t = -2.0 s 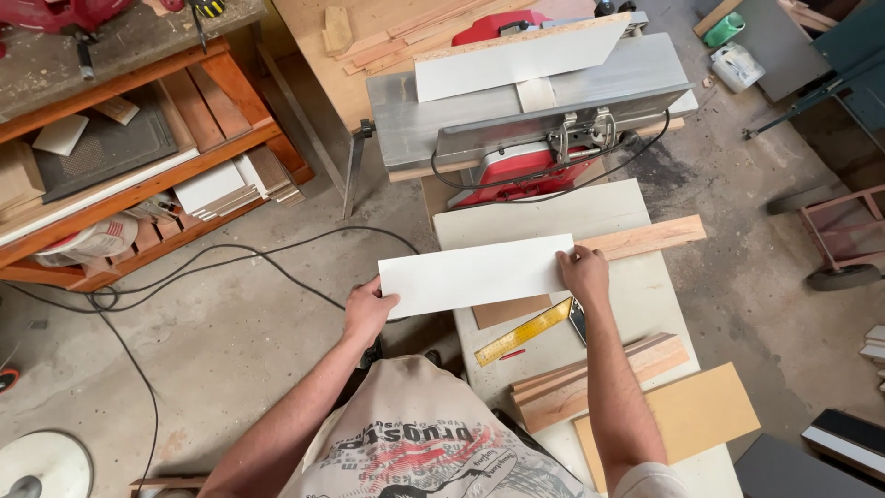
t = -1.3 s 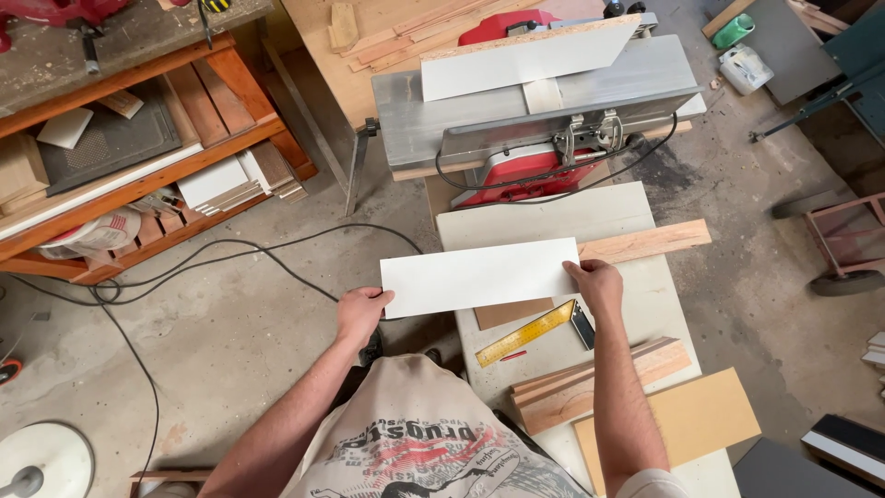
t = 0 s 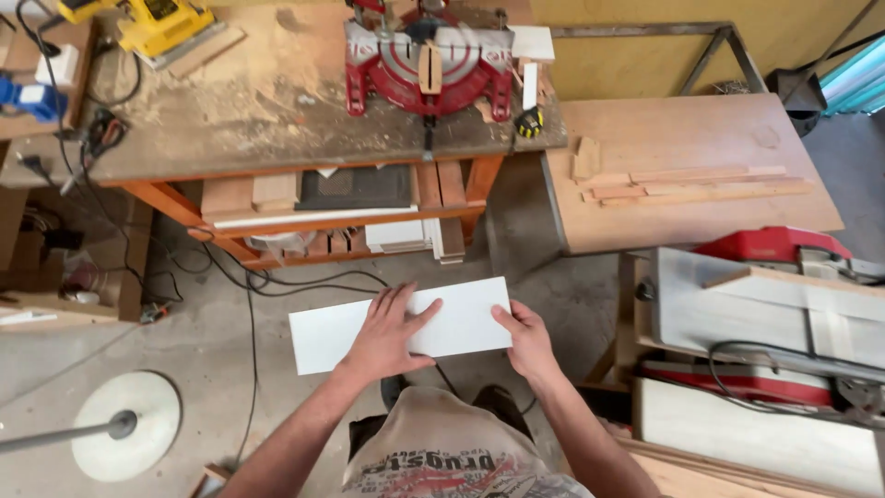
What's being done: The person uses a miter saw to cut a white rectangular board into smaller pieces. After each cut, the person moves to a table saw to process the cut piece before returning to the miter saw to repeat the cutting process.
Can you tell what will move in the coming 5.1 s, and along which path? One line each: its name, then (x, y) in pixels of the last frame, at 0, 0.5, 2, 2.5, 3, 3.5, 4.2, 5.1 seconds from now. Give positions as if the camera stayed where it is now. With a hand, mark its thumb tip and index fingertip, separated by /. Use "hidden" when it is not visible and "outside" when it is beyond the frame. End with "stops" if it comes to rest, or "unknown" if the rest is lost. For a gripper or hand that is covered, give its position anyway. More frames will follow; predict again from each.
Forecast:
white rectangular board: (401, 325) (332, 104) (332, 53) stops
red and silver miter saw: (429, 58) (429, 58) (450, 14) (444, 21) (446, 21) (450, 23) outside (446, 5)
left hand: (432, 361)/(443, 302) (357, 142)/(378, 96) (367, 81)/(376, 49) (370, 84)/(379, 50) (377, 84)/(389, 50) (381, 81)/(391, 48) stops
right hand: (489, 307)/(490, 299) (469, 109)/(469, 106) (460, 58)/(476, 30) (460, 61)/(471, 47) (461, 59)/(471, 44) (465, 63)/(473, 46) (466, 15)/outside (469, 27)/(481, 3)

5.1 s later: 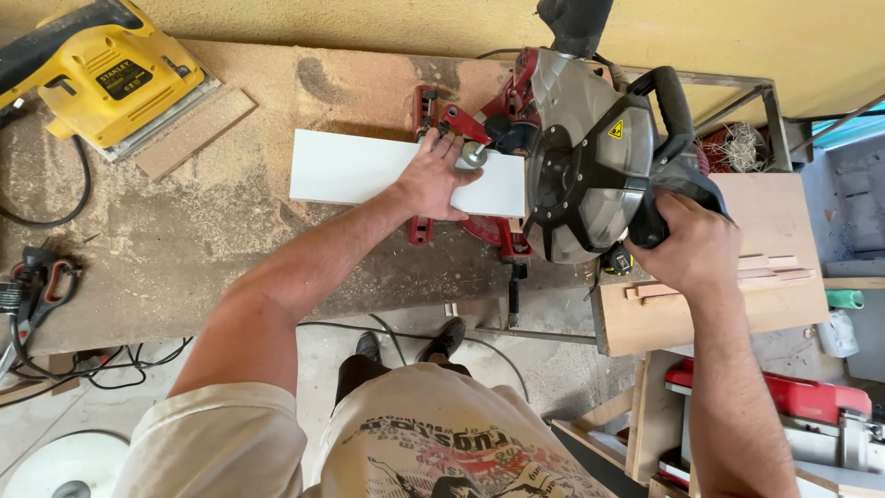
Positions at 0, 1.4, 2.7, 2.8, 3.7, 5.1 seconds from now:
right hand: (629, 232)/(652, 207) (625, 237)/(650, 206) (600, 254)/(619, 238) (603, 253)/(620, 239) (640, 226)/(670, 204) (622, 238)/(647, 217)

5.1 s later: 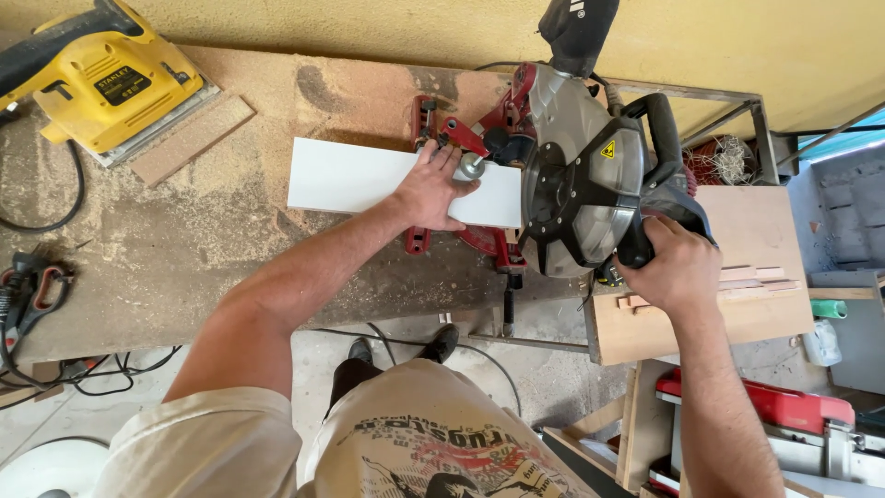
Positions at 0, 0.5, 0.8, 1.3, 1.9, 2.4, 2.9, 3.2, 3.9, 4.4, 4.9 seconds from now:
white rectangular board: (405, 185) (404, 184) (403, 184) (405, 182) (415, 186) (415, 188) (422, 274) (506, 451) outside outside outside
red and silver miter saw: (575, 177) (570, 176) (567, 180) (579, 171) (532, 282) stops
left hand: (464, 233)/(478, 185) (462, 232)/(476, 188) (461, 232)/(475, 188) (462, 230)/(477, 182) (461, 232)/(481, 187) (407, 192)/(390, 158) (320, 236)/(313, 226) (440, 363)/(436, 357) outside outside outside
right hand: (617, 251)/(642, 231) (612, 257)/(634, 241) (599, 266)/(623, 250) (639, 236)/(656, 207) (720, 165)/(755, 150) (502, 211)/(517, 202) (524, 314)/(531, 305) outside outside outside outside

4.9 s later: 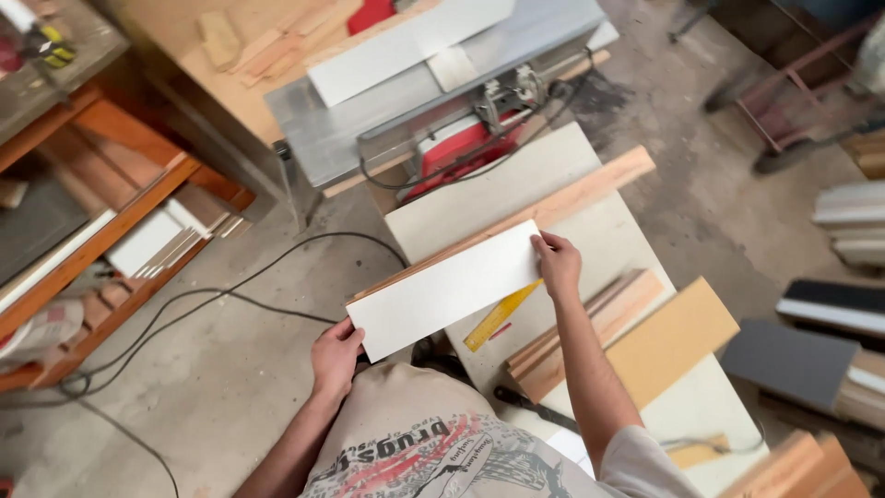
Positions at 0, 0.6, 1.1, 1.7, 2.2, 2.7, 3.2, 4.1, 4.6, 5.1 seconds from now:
white rectangular board: (448, 288) (451, 288) (450, 285) (445, 277) (445, 278) (445, 276) (300, 317) outside outside outside
red and silver miter saw: (11, 48) (11, 48) (11, 48) (11, 48) (11, 48) (11, 48) (11, 48) (11, 48) (11, 48) outside
left hand: (368, 327)/(357, 315) (363, 322)/(353, 320) (367, 323)/(354, 315) (362, 322)/(348, 317) (364, 320)/(355, 319) (358, 321)/(348, 319) (200, 383)/(196, 381) outside outside outside
right hand: (535, 238)/(541, 235) (531, 238)/(537, 235) (532, 235)/(540, 230) (522, 238)/(537, 224) (521, 236)/(535, 233) (527, 233)/(540, 227) (388, 256)/(388, 253) outside outside outside

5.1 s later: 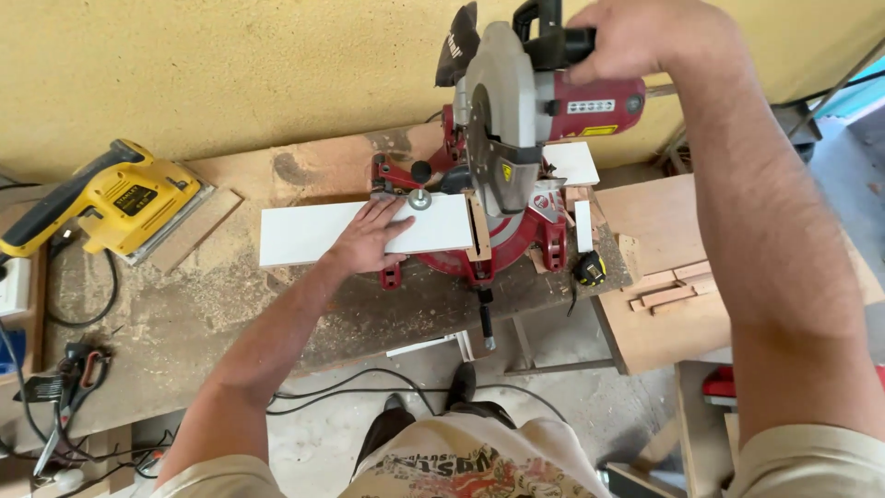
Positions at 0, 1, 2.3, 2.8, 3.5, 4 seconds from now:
red and silver miter saw: (507, 134) (519, 195) (526, 180) (523, 185) (521, 190) (523, 197)
left hand: (403, 259)/(413, 219) (426, 256)/(425, 215) stops
right hand: (571, 77)/(573, 57) (535, 262)/(549, 244) (557, 217)/(582, 206) (551, 237)/(566, 215) (545, 247)/(560, 233) (543, 261)/(558, 251)

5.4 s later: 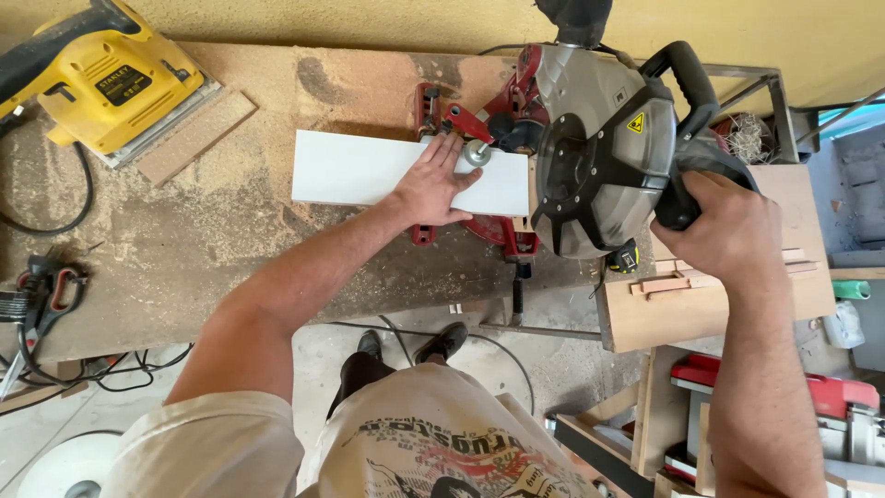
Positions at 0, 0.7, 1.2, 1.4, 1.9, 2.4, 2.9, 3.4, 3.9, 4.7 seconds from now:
red and silver miter saw: (595, 155) (589, 159) (586, 160) (587, 160) (586, 160) (584, 161) (581, 162) (581, 162) (577, 164) (647, 127)
right hand: (657, 215)/(690, 205) (635, 230)/(663, 211) (632, 232)/(658, 207) (632, 233)/(658, 213) (631, 235)/(657, 216) (626, 237)/(652, 216) (625, 240)/(648, 228) (624, 243)/(647, 230) (615, 251)/(636, 240) (755, 121)/(809, 72)

